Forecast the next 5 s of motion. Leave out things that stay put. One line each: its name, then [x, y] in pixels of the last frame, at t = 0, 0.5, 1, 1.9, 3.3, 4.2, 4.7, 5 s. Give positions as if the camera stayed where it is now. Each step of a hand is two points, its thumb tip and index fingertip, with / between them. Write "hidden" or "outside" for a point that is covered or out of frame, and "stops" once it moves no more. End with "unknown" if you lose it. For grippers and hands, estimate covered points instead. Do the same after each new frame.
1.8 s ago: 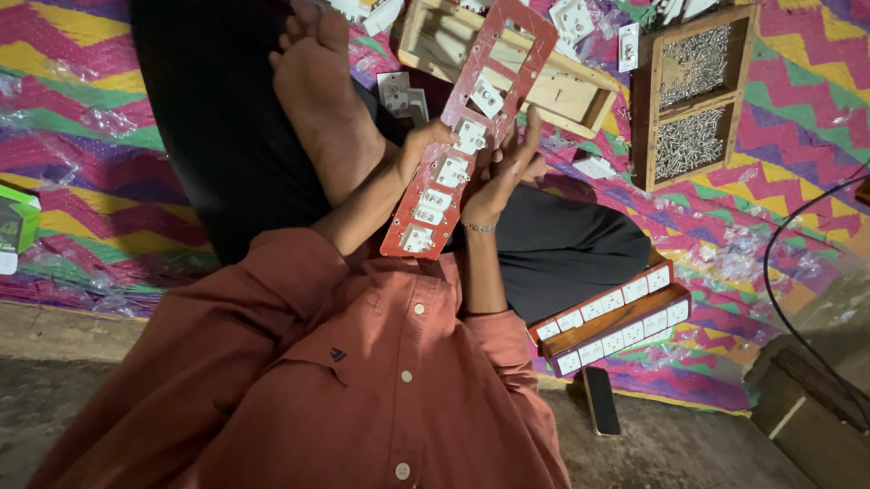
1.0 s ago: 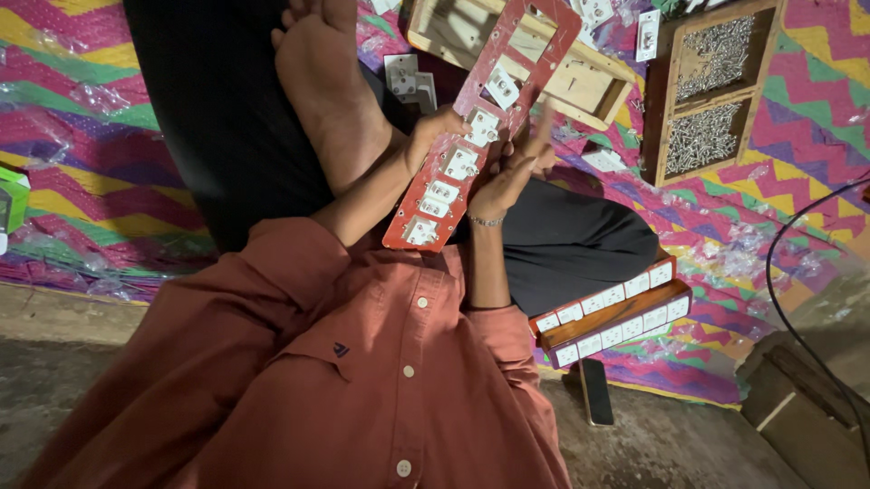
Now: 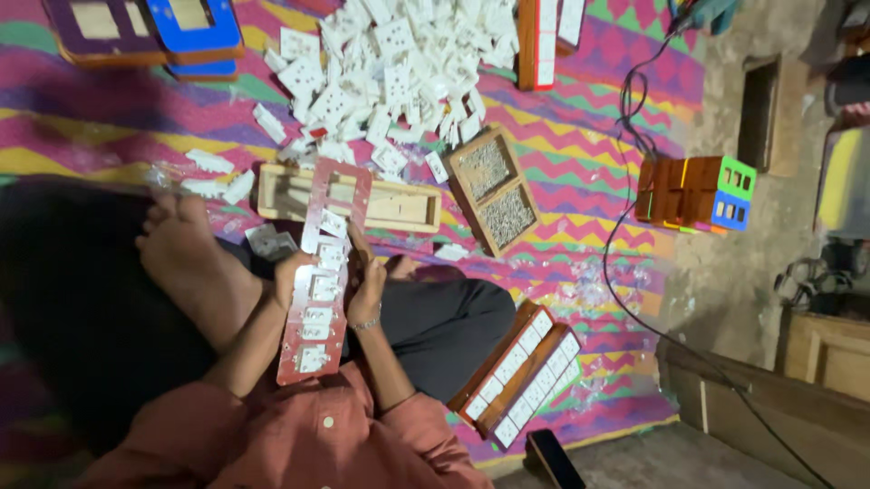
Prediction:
red switchboard faceplate with white modules: [324, 272] [320, 271] [320, 273] [326, 266] [320, 265] [273, 250] [264, 268] [266, 265]
left hand: [316, 252]/[339, 253] [317, 241]/[341, 246] [314, 237]/[336, 243] [323, 233]/[348, 237] [316, 237]/[341, 236] [297, 262]/[298, 206] [300, 278]/[303, 224] [300, 282]/[300, 231]
right hand: [375, 261]/[353, 231] [374, 247]/[349, 226] [371, 245]/[350, 219] [373, 242]/[357, 213] [369, 239]/[353, 217] [394, 233]/[390, 229] [485, 205]/[494, 205] [498, 204]/[509, 208]

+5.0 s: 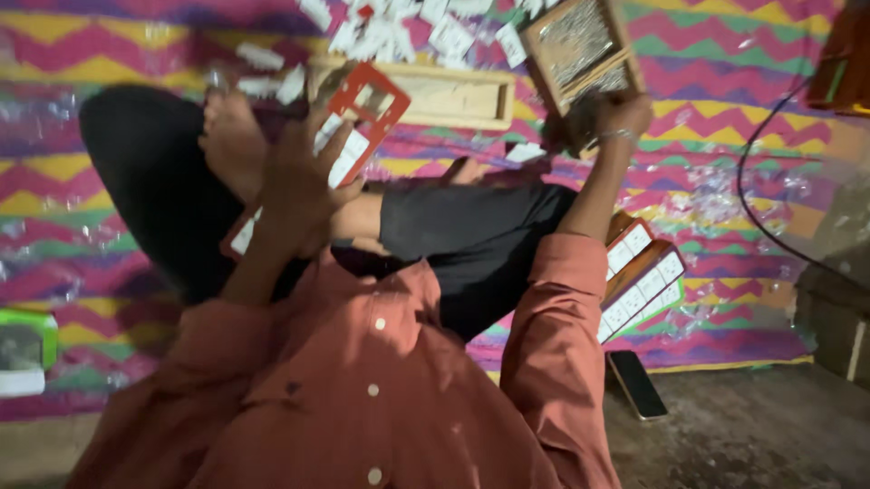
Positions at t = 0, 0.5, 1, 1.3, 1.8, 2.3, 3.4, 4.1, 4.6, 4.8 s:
left hand: [355, 182]/[347, 126] [352, 176]/[335, 127] [359, 181]/[338, 130] [363, 186]/[351, 127] [363, 188]/[348, 129] [362, 186]/[349, 133] [357, 167]/[350, 134] [361, 167]/[363, 109] [362, 168]/[363, 100] [364, 170]/[366, 97]
right hand: [595, 87]/[610, 91] [597, 89]/[616, 78] [461, 90]/[467, 89] [467, 98]/[465, 89] [380, 145]/[377, 142] [374, 148]/[372, 143] [377, 158]/[369, 152] [374, 133]/[372, 128] [384, 119]/[385, 119] [386, 118]/[387, 118]

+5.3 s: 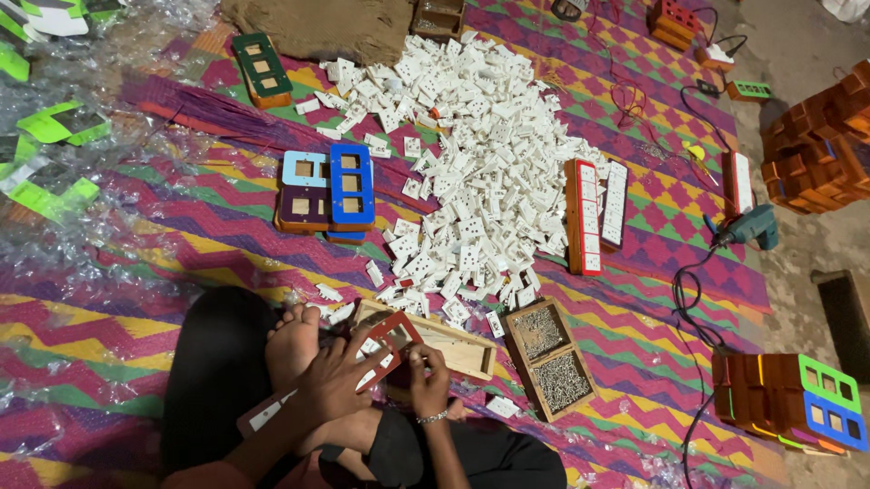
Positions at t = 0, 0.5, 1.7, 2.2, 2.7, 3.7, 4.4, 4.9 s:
red switchboard faceplate with white modules: [333, 378] [336, 381] [336, 382] [332, 380] [332, 381] [332, 378] [336, 374] [365, 378]
left hand: [364, 395]/[390, 347] [363, 396]/[381, 353] [359, 410]/[381, 353] [361, 391]/[383, 349] [362, 396]/[382, 350] [361, 398]/[382, 351] [366, 392]/[378, 365] [362, 360]/[353, 355]
right hand: [414, 353]/[412, 352] [409, 364]/[411, 362] [401, 371]/[400, 373] [390, 362]/[393, 364] [386, 364]/[389, 360] [383, 367]/[386, 362] [433, 351]/[432, 353] [451, 357]/[451, 359]

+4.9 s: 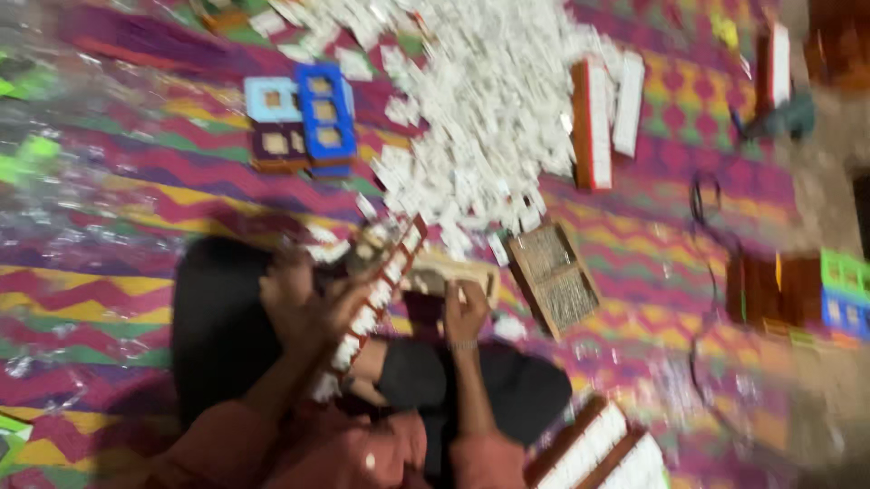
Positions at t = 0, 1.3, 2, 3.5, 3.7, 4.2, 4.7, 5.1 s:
red switchboard faceplate with white modules: [370, 310] [383, 338] [387, 340] [389, 335] stops
left hand: [364, 292]/[355, 288] [384, 311]/[402, 309] [391, 312]/[411, 303] [394, 298]/[404, 308] [396, 297]/[406, 307] [398, 297]/[406, 297] stops
right hand: [454, 282]/[454, 283] [533, 247]/[537, 253] [417, 300]/[417, 296] [412, 291]/[415, 288] [414, 291]/[417, 287] [419, 276]/[423, 281] [419, 283]/[419, 290] [420, 287]/[422, 290]

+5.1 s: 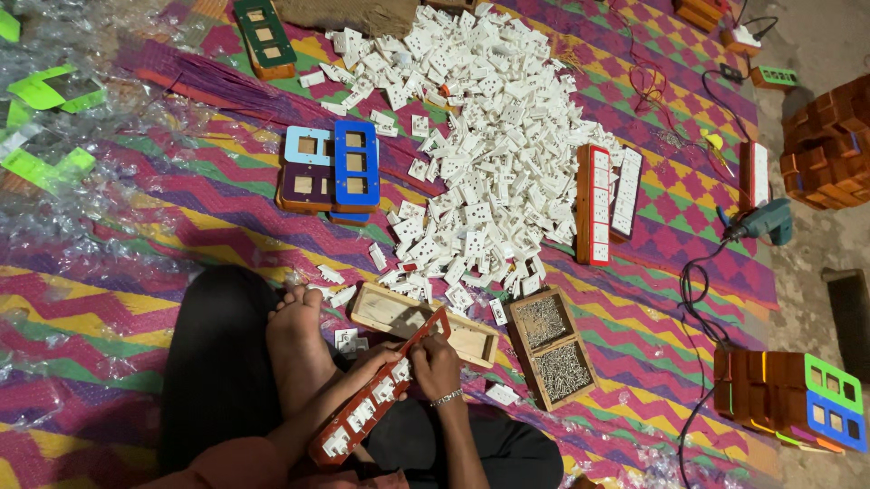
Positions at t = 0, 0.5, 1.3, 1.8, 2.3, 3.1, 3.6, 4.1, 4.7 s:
red switchboard faceplate with white modules: [382, 388] [381, 388] [381, 391] [380, 386] [383, 386] [378, 390] [410, 359] [310, 355] [306, 364]
left hand: [395, 353]/[405, 353] [395, 353]/[404, 355] [394, 353]/[405, 350] [391, 350]/[401, 351] [397, 348]/[406, 349] [400, 352]/[406, 342] [433, 393]/[437, 330] [338, 378]/[340, 311] [335, 391]/[341, 319]
right hand: [418, 345]/[419, 348] [418, 343]/[419, 347] [415, 342]/[416, 340] [412, 350]/[413, 338] [416, 341]/[415, 342] [413, 340]/[421, 329] [496, 352]/[484, 352] [482, 335]/[472, 338] [422, 301]/[436, 300]

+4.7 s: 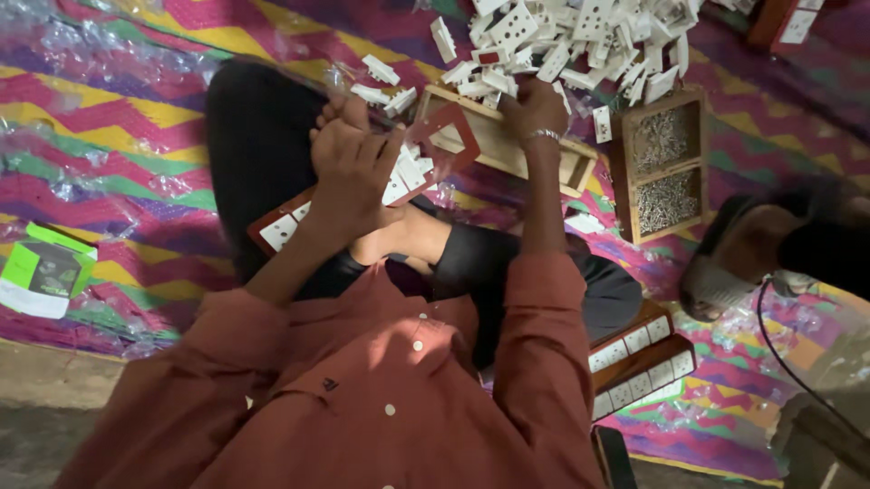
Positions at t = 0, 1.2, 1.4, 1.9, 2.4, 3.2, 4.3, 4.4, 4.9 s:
red switchboard faceplate with white modules: [367, 183] [407, 215] [404, 211] [406, 215] [402, 215] [380, 218] stops
white switch module: hidden [469, 200] [461, 198] [464, 200] [466, 205] [433, 208] stops
left hand: [401, 210]/[402, 131] [441, 239]/[461, 167] [433, 240]/[456, 166] [433, 239]/[459, 179] [430, 242]/[457, 178] [403, 247]/[427, 183] [422, 234]/[432, 183] stops
right hand: [502, 98]/[520, 95] [464, 206]/[481, 188] [471, 200]/[481, 188] [471, 199]/[500, 181] [494, 191]/[521, 170] [639, 195]/[658, 185] [664, 172]/[665, 161] [664, 172]/[664, 161] [604, 163]/[607, 165]

